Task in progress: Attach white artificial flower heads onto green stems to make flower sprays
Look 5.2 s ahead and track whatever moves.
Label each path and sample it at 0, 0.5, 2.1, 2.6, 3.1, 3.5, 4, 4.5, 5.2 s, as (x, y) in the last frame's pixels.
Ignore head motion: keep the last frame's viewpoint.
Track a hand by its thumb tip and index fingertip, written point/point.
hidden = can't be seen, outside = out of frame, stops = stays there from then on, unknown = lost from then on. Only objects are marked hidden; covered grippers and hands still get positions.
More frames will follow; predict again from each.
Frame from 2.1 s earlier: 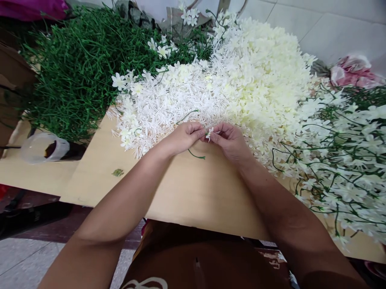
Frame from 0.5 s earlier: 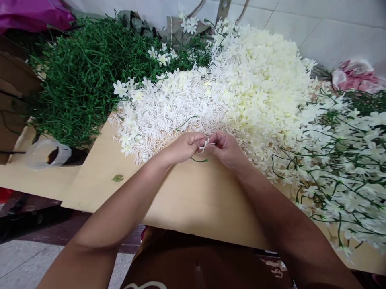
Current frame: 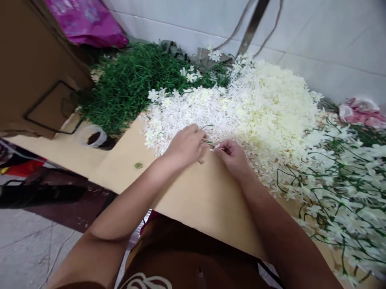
green stem with white flowers: (208, 146) (199, 146) stops
clear plastic cup of dark drink: (94, 137) (94, 137) hidden hidden hidden (82, 141) (90, 136) (90, 140) (92, 138)
left hand: (205, 144)/(205, 145) (109, 146)/(63, 133) unknown

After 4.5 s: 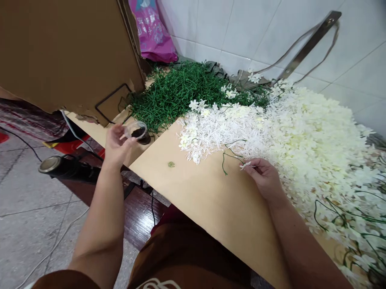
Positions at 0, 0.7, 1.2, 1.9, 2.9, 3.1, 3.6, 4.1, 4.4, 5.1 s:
green stem with white flowers: (231, 157) (232, 156) (237, 157) (243, 161) (236, 187) (242, 188) (239, 190) (237, 195) stops
left hand: (137, 140)/(124, 127) (199, 161)/(206, 147) (226, 165)/(230, 165) (242, 143)/(236, 146) (254, 172)/(251, 174) (256, 175)/(251, 173) (256, 177)/(249, 173) (251, 177)/(249, 177) (244, 147)/(243, 147) (253, 151)/(253, 152)
right hand: (243, 166)/(247, 167) (244, 166)/(248, 167) (253, 166)/(254, 167) (268, 183)/(266, 179) (258, 162)/(252, 161) (266, 160)/(261, 162) (293, 157)/(294, 159) (303, 161)/(305, 156) (294, 164)/(291, 159) (308, 161)/(307, 162)

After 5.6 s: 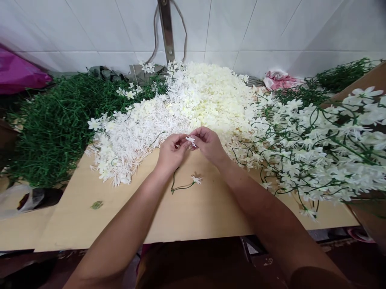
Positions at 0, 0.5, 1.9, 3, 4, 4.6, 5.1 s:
white flower head: hidden hidden hidden (210, 117) (215, 121) (180, 139) (180, 140)
left hand: (190, 141)/(189, 138) (169, 137)/(164, 132) (190, 146)/(185, 147) (186, 147)/(186, 145) (179, 136)/(176, 142) (179, 139)/(177, 143) (179, 140)/(175, 143)
right hand: (187, 136)/(192, 136) (185, 136)/(192, 136) (188, 140)/(186, 142) (210, 117)/(211, 119) (204, 121)/(208, 125) (179, 140)/(184, 141) (178, 138)/(183, 140)

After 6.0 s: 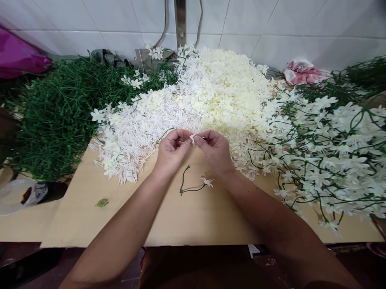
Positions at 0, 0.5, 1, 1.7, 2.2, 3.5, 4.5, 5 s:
green stem with white flowers: (187, 189) (187, 189) (187, 189) (184, 183) (178, 171) (177, 172) (172, 172) (174, 167)
white flower head: (192, 139) (192, 142) (192, 141) (199, 142) (198, 143) (192, 144) (190, 148) (190, 149)
left hand: (196, 140)/(192, 137) (197, 141)/(192, 139) (198, 140)/(191, 139) (184, 168)/(181, 168) (186, 147)/(185, 147) (194, 145)/(187, 148) (191, 146)/(183, 150) (192, 147)/(184, 151)
right hand: (192, 137)/(196, 140) (192, 141)/(196, 145) (190, 141)/(197, 138) (199, 141)/(201, 141) (196, 141)/(199, 143) (190, 145)/(199, 144) (187, 150)/(196, 150) (187, 151)/(196, 150)

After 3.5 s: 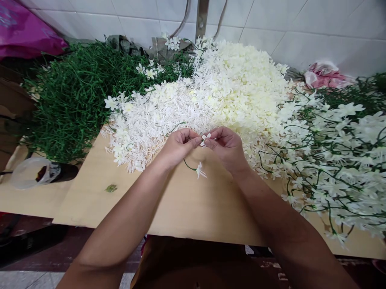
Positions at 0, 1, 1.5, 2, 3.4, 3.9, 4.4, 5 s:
green stem with white flowers: (189, 166) (183, 165) (184, 160) (187, 158) (189, 156) (190, 158) (189, 160) (190, 162)

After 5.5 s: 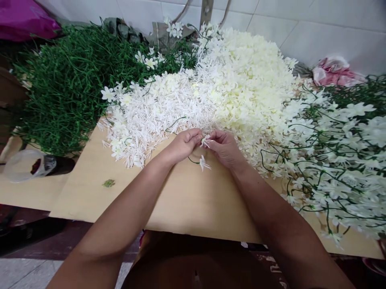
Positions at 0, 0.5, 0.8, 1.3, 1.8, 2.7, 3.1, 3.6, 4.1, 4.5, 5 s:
green stem with white flowers: (194, 160) (189, 160) (193, 160) (197, 157) outside hidden hidden hidden hidden hidden hidden
white flower head: (206, 141) (205, 136) (207, 140) (208, 138) outside hidden hidden hidden hidden hidden hidden
bare green stem: (176, 121) (176, 121) (176, 121) (176, 121) (176, 121) (176, 121) (190, 130) (181, 145) (173, 131) (172, 134) (174, 137)
white plastic stamen piece: hidden hidden hidden hidden hidden hidden (200, 129) (188, 132) (184, 126) stops
left hand: (205, 136)/(197, 144) (208, 133)/(199, 145) (210, 138)/(196, 146) (212, 133)/(199, 145) (211, 136)/(205, 142) (205, 141)/(208, 147) (193, 134)/(198, 132) (179, 131)/(180, 135) (169, 129)/(167, 129) (184, 130)/(177, 131) (187, 129)/(178, 133)

